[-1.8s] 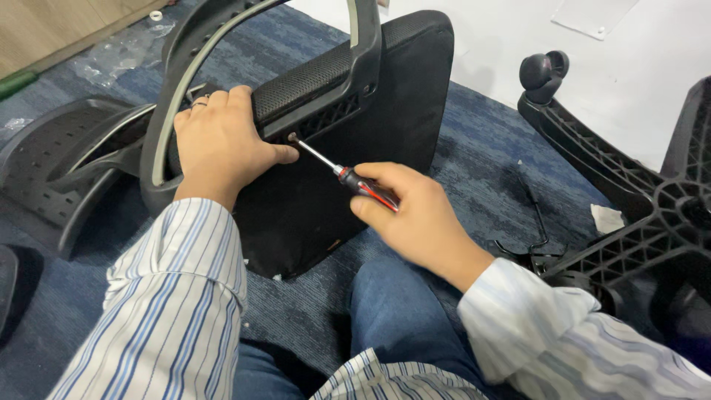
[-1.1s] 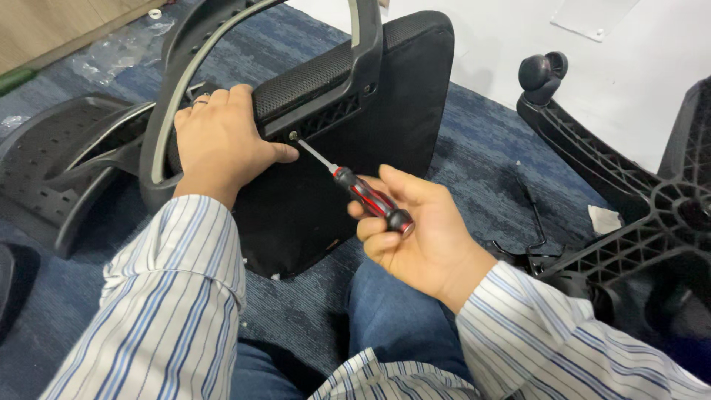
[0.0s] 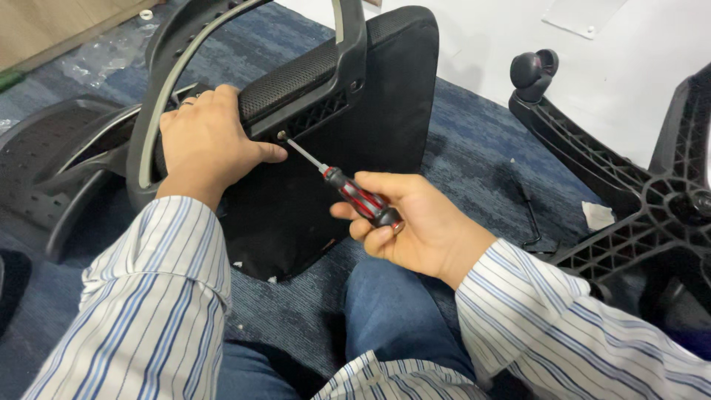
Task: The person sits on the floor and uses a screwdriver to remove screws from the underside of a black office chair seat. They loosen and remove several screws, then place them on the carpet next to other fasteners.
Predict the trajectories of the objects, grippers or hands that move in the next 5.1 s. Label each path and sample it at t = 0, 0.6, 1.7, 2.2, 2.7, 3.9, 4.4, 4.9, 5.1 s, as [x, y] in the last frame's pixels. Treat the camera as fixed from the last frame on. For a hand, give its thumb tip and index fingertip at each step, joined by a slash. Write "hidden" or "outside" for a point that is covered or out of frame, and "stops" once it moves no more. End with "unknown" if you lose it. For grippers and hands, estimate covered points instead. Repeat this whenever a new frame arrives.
red and black screwdriver: [339, 180] [337, 185] [330, 146] [327, 135] [330, 136] [338, 202] [379, 206] [365, 160] [355, 167]
black chair seat with armrest: [309, 148] [307, 151] [306, 153] [311, 151] [307, 153] [310, 140] [299, 141] [272, 145] [252, 145]
small metal screw: [282, 134] [282, 137] hidden hidden hidden [299, 290] stops
left hand: [282, 158]/[232, 111] [282, 157]/[231, 110] [282, 168]/[240, 105] [284, 166]/[245, 99] [286, 167]/[246, 101] [291, 164]/[253, 102] [249, 161]/[222, 88] [270, 150]/[230, 77] [227, 157]/[192, 82]
right hand: [360, 176]/[346, 192] [350, 202]/[340, 203] [294, 143]/[301, 157] [298, 145]/[301, 154] [300, 147]/[302, 147] [307, 205]/[312, 210] [364, 191]/[362, 201] [358, 168]/[363, 164] [352, 182]/[351, 171]

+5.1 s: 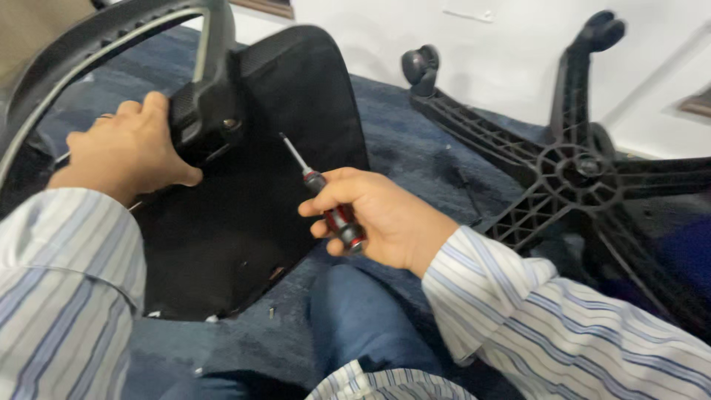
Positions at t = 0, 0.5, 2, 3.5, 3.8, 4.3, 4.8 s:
red and black screwdriver: [319, 187] [266, 211] [244, 189] [250, 188] [249, 178] [238, 184] [234, 187]
black chair seat with armrest: [222, 172] [182, 204] [172, 215] [179, 212] [180, 211] [178, 215] [172, 218]
small metal screw: [231, 124] [231, 124] [193, 149] [202, 151] [196, 150] [195, 156] [189, 156]
left hand: [197, 185]/[158, 115] [161, 215]/[104, 147] [163, 203]/[109, 144] [168, 207]/[113, 146] [171, 205]/[111, 145] [167, 213]/[106, 149] [163, 216]/[107, 153]
right hand: [317, 201]/[316, 191] [272, 233]/[262, 202] [254, 205]/[249, 181] [260, 214]/[250, 190] [265, 164]/[255, 179] [249, 205]/[246, 183] [245, 204]/[233, 200]

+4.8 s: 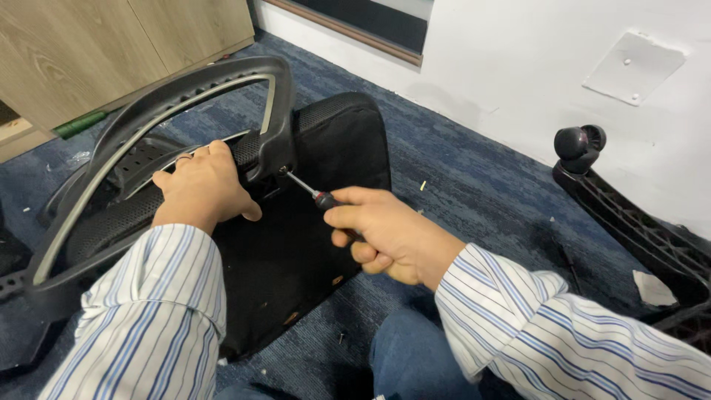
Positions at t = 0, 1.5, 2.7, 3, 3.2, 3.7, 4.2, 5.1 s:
right hand: [334, 217]/[322, 212] [345, 204]/[339, 204] [348, 200]/[339, 212] [345, 208]/[344, 203] [365, 183]/[344, 197] [348, 201]/[337, 193] [337, 216]/[333, 192] [365, 190]/[347, 206]

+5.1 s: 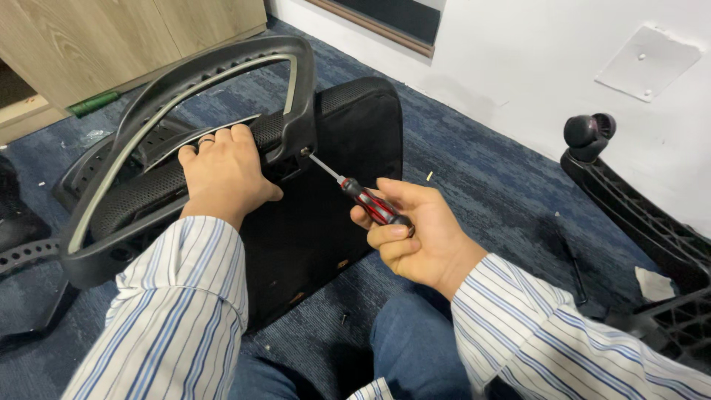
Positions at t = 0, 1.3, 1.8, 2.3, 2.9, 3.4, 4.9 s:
right hand: [381, 181]/[361, 197] [350, 200]/[348, 194] [367, 194]/[355, 206] [358, 195]/[344, 200] [361, 208]/[355, 201] [368, 193]/[357, 186] [363, 198]/[363, 198]

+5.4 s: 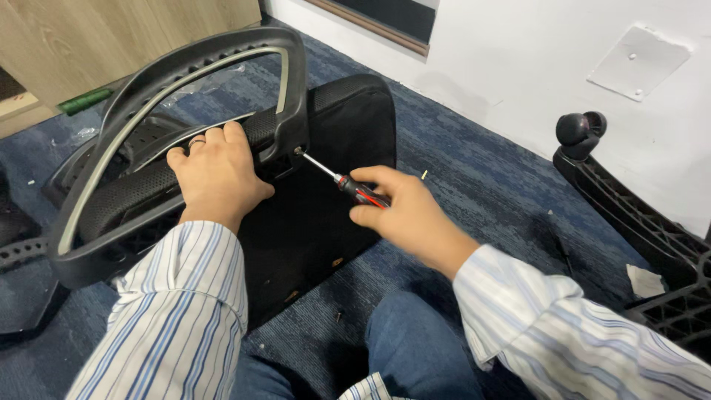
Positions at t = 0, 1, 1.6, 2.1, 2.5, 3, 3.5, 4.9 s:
right hand: [355, 201]/[352, 182] [356, 216]/[353, 187] [356, 216]/[355, 189] [360, 216]/[357, 182] [359, 217]/[356, 180] [366, 223]/[360, 194] [360, 204]/[349, 194] [370, 210]/[360, 190]

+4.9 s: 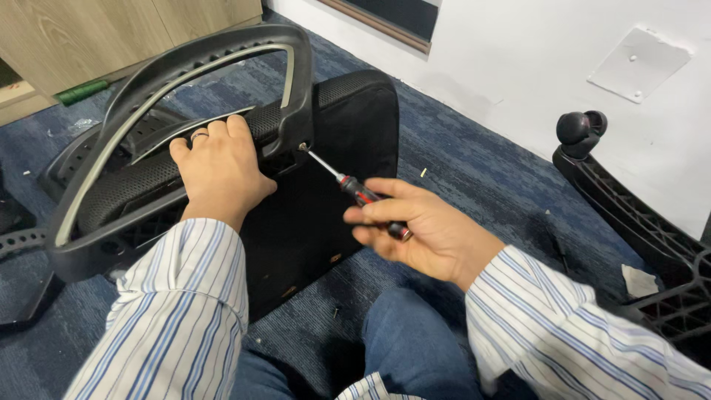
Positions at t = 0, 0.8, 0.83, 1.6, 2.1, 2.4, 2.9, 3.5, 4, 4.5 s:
red and black screwdriver: [352, 187] [353, 188] [353, 191] [352, 191] [352, 184] [354, 182] [355, 188] [360, 187] [352, 201] [357, 208]
right hand: [372, 209]/[363, 188] [366, 213]/[364, 186] [370, 204]/[363, 188] [373, 187]/[355, 203] [373, 179]/[356, 189] [386, 177]/[370, 185] [378, 191]/[364, 184] [380, 179]/[367, 189] [359, 215]/[352, 218] [363, 241]/[361, 220]

